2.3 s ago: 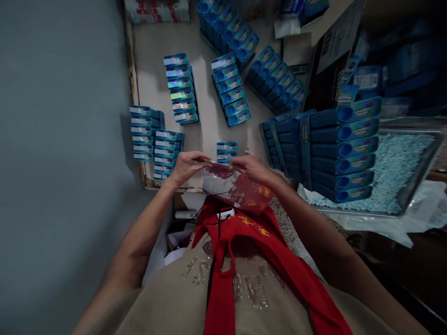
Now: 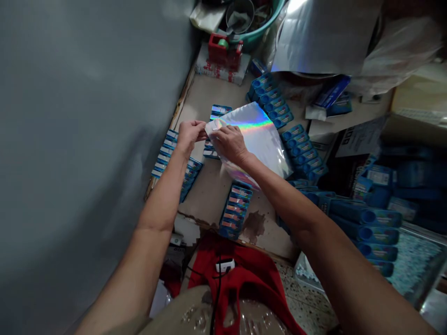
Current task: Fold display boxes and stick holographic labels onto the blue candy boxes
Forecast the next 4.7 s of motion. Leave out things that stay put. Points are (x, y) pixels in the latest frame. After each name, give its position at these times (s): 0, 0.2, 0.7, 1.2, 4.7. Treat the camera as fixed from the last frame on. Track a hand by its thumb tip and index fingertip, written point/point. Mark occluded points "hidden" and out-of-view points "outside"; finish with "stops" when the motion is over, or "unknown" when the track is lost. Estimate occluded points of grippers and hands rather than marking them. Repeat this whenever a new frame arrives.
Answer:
holographic label sheet: (251, 144) (252, 147) (249, 146) (230, 134) (238, 137)
left hand: (210, 126)/(206, 127) (209, 127)/(207, 126) (212, 128)/(207, 128) (202, 116)/(195, 110) unknown
right hand: (215, 138)/(211, 137) (216, 133)/(212, 127) (211, 133)/(209, 135) (227, 157)/(229, 161) (191, 187)/(193, 187)

